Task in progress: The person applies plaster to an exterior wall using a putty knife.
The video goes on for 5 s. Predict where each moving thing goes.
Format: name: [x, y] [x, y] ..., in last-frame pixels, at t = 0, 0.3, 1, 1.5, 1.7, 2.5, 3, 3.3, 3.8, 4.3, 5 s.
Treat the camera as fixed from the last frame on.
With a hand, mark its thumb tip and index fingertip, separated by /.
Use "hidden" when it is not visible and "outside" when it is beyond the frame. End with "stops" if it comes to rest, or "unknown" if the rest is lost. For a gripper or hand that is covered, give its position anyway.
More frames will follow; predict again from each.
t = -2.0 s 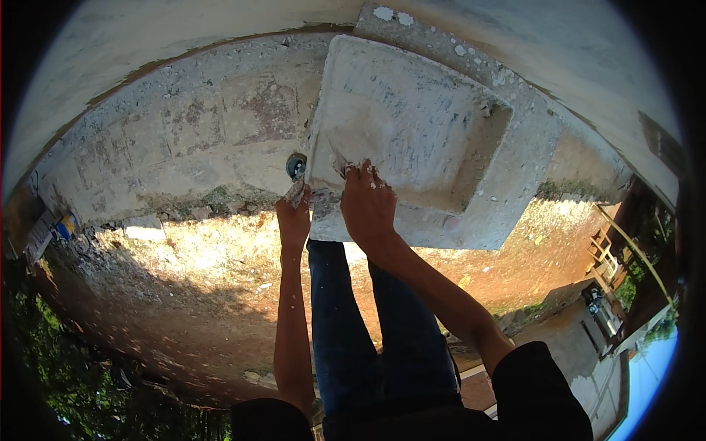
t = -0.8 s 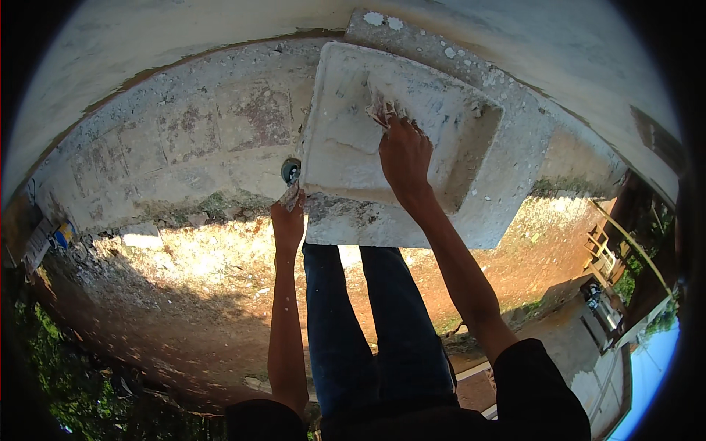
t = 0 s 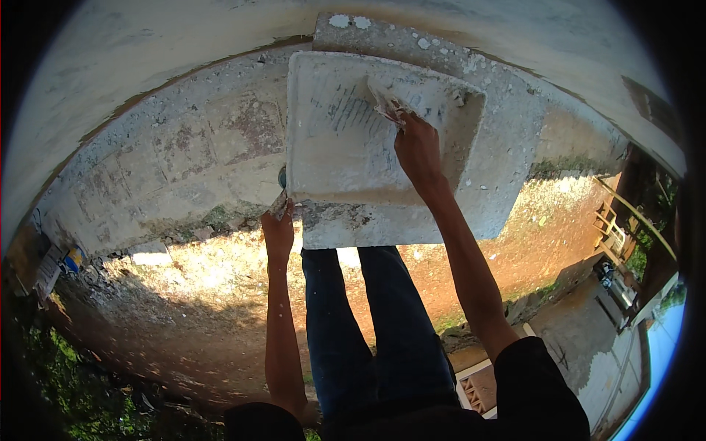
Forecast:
wide plaster-covered putty knife: [386, 105] [357, 161] [358, 158] [356, 89] [334, 116] [335, 114] [353, 92] [345, 152] [380, 108] [422, 153] [400, 176]
narrow plaster-stained scraper: [280, 204] [282, 202] [282, 204] [288, 201] [283, 201] [284, 200] [284, 202] [285, 201] [288, 203] [304, 214] [306, 227]
left hand: [288, 203]/[286, 202] [294, 200]/[292, 200] [293, 198]/[291, 200] [302, 204]/[300, 199] [294, 202]/[289, 193] [295, 201]/[293, 196] [294, 200]/[293, 196] [296, 200]/[294, 193] [297, 199]/[297, 198] [312, 209]/[319, 221] [317, 223]/[323, 224]
right hand: [403, 130]/[398, 113] [369, 182]/[363, 173] [362, 183]/[355, 172] [379, 113]/[371, 102] [350, 135]/[342, 128] [350, 132]/[340, 125] [373, 113]/[362, 102] [359, 175]/[350, 166] [395, 129]/[390, 119] [427, 176]/[428, 166] [398, 199]/[404, 183]

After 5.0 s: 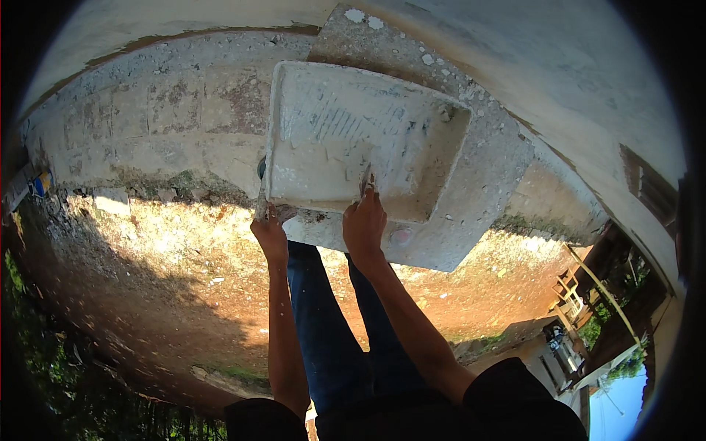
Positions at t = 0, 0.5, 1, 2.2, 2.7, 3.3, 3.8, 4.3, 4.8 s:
wide plaster-covered putty knife: [367, 179] [414, 158] [410, 159] [412, 175] [389, 182] [373, 164] [362, 156] [335, 172] [372, 172]
right hand: [359, 201]/[369, 187] [401, 185]/[409, 168] [402, 183]/[407, 173] [405, 199]/[409, 190] [381, 207]/[389, 195] [372, 174]/[376, 174] [360, 167]/[374, 163] [347, 181]/[356, 162] [391, 177]/[385, 161]

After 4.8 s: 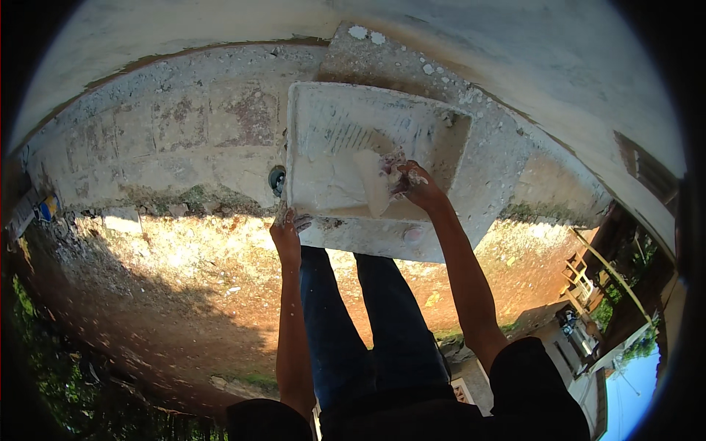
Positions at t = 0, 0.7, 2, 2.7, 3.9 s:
plaster-coated rectangular plastic tray: [375, 151] [363, 152] [453, 194] [498, 255] [514, 321]
wide plaster-covered putty knife: [383, 178] [406, 174] [503, 222] [536, 312] [533, 334]
left hand: [293, 212]/[291, 206] [353, 209]/[354, 206] [392, 257]/[391, 255] [433, 289]/[435, 283] [479, 336]/[482, 334]
right hand: [401, 181]/[394, 167] [427, 170]/[409, 165] [515, 236]/[505, 221] [531, 328]/[535, 310] [528, 340]/[531, 336]

